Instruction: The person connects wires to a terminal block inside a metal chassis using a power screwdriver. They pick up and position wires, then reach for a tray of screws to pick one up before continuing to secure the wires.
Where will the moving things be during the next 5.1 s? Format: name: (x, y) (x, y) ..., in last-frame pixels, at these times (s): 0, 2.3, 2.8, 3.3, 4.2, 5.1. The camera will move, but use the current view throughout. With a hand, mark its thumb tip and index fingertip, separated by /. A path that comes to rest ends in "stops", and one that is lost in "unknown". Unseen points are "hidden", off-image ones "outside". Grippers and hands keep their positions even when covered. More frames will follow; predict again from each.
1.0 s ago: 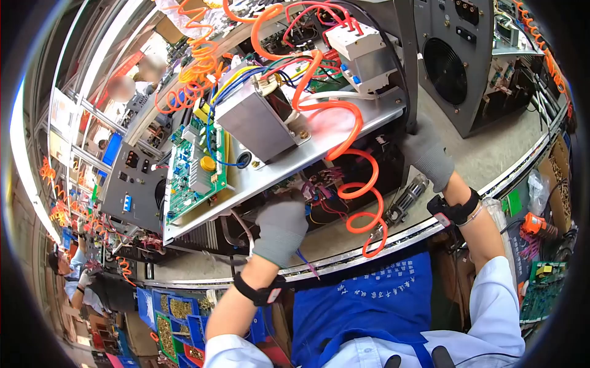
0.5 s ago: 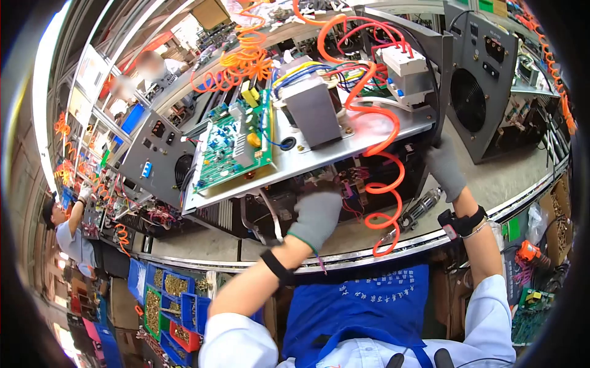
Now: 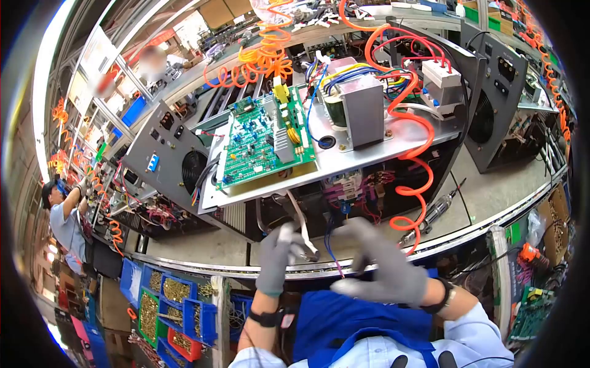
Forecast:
black cable with white connector: hidden hidden hidden hidden (374, 171) (379, 186)
ferrite ring with blue wires: (312, 254) hidden hidden hidden (349, 254) (341, 246)

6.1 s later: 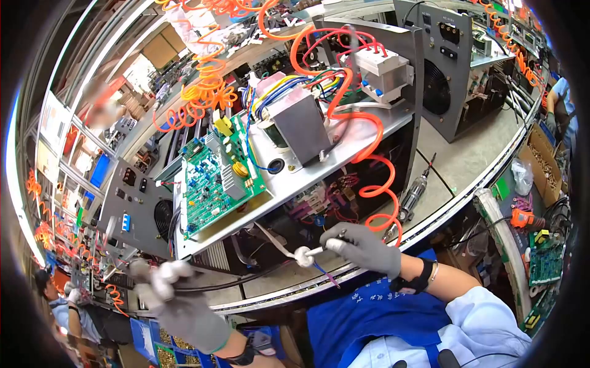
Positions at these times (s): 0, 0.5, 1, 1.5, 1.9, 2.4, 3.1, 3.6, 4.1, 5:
black cable with white connector: (254, 276) (307, 288) (343, 266) (351, 255) (340, 269) (336, 260) (347, 261) (344, 249) (340, 250) (354, 245)
ferrite ring with blue wires: (303, 257) (307, 241) hidden hidden hidden hidden hidden hidden hidden hidden
left hand: (141, 290)/(140, 257) (258, 280)/(260, 251) (316, 236)/(315, 228) (307, 221)/(311, 220) (318, 245)/(327, 239) (330, 249)/(336, 242) (308, 230)/(311, 228) (299, 222)/(301, 229) (297, 224)/(303, 231) (308, 224)/(303, 218)
right hand: (330, 245)/(321, 238) (319, 240)/(314, 238) (327, 233)/(317, 233) (352, 241)/(348, 244) (346, 242)/(342, 235) (327, 245)/(328, 236) (331, 248)/(335, 227) (345, 256)/(347, 234) (345, 265)/(347, 255) (354, 250)/(355, 245)

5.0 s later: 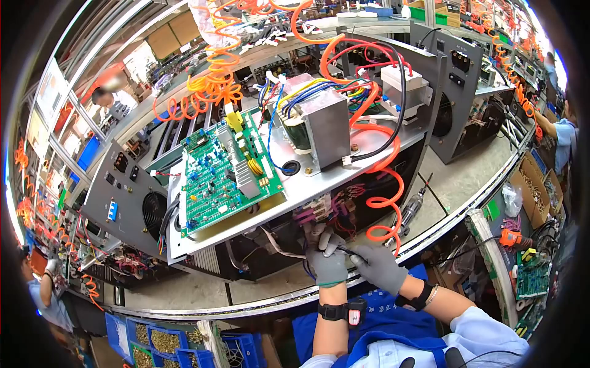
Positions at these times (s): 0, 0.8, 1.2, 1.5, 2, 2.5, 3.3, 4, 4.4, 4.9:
black cable with white connector: (355, 255) (353, 257) (354, 254) (347, 261) (312, 230) (311, 218) (301, 228) hidden hidden hidden
left hand: (310, 232)/(306, 225) (299, 228)/(305, 228) (297, 232)/(296, 231) (308, 248)/(315, 237) (306, 247)/(307, 239) (306, 247)/(300, 241) (303, 211)/(317, 222) (299, 202)/(298, 201) (298, 196)/(282, 186) (297, 195)/(281, 186)
right hand: (353, 260)/(354, 255) (307, 235)/(293, 211) (305, 228)/(300, 213) (304, 225)/(302, 213) (291, 234)/(295, 230) (276, 256)/(279, 251) (291, 169)/(288, 167) (292, 140)/(283, 127) stops

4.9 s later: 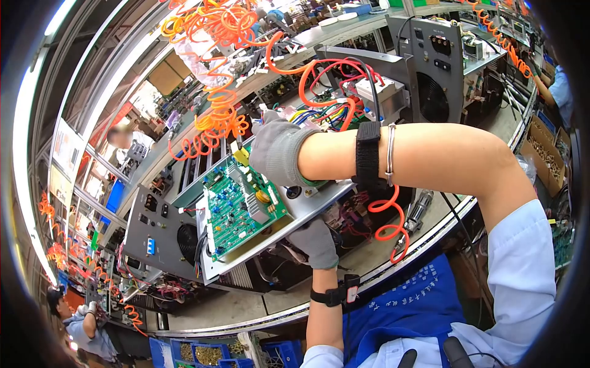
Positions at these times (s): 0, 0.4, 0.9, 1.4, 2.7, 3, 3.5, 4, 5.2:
left hand: (306, 211)/(291, 205) (306, 210)/(290, 204) (302, 212)/(286, 206) (302, 205)/(289, 198) (305, 231)/(296, 228) (322, 265)/(314, 265) (314, 279)/(307, 274) (333, 297)/(327, 292) (311, 281)/(305, 286)
right hand: (289, 169)/(281, 162) (285, 171)/(279, 162) (290, 177)/(282, 176) (298, 192)/(288, 184) (235, 105)/(255, 105) (270, 104)/(282, 99) (398, 281)/(395, 273) (406, 270)/(402, 265) (413, 269)/(410, 265)

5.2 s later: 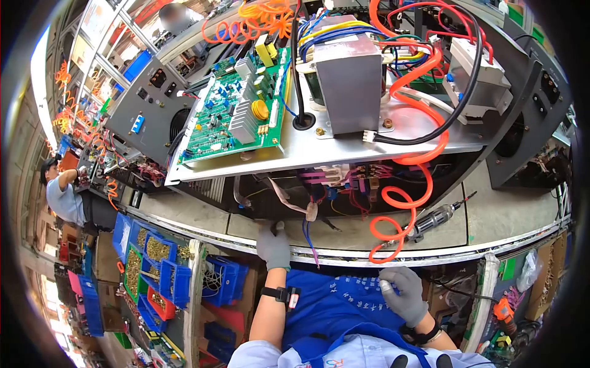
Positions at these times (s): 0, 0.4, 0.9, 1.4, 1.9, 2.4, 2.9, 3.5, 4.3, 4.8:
left hand: (283, 224)/(275, 225) (279, 228)/(270, 227) (197, 255)/(187, 250) (179, 280)/(176, 281) (191, 291)/(189, 285) (160, 297)/(151, 286) (161, 295)/(157, 293) (162, 293)/(159, 289) (159, 296)/(156, 296) (161, 301)/(158, 298)
right hand: (384, 283)/(384, 278) (381, 291)/(381, 286) (367, 302)/(365, 297) (340, 305)/(337, 301) (230, 282)/(227, 288) (236, 289)/(234, 298) (290, 283)/(285, 282) (339, 260)/(331, 257) (344, 242)/(349, 233) (379, 232)/(386, 225)

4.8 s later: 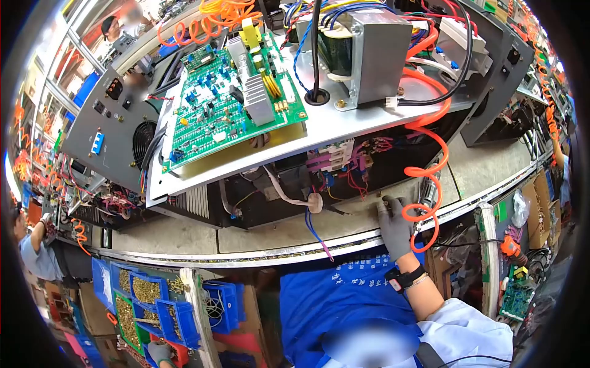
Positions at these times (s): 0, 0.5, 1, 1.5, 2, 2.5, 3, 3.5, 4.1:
left hand: (167, 345)/(163, 343) (168, 344)/(166, 344) (152, 336)/(155, 333) (335, 220)/(326, 221) (260, 263)/(247, 247) (133, 329)/(129, 331) (133, 327)/(132, 327) (127, 330)/(128, 329) (131, 303)/(134, 304)
right hand: (382, 208)/(386, 199) (382, 203)/(385, 195) (383, 202)/(384, 193) (385, 207)/(388, 198) (388, 209)/(389, 196) (403, 193)/(404, 181) (405, 192)/(406, 180) (405, 192)/(406, 180) (392, 206)/(393, 196)

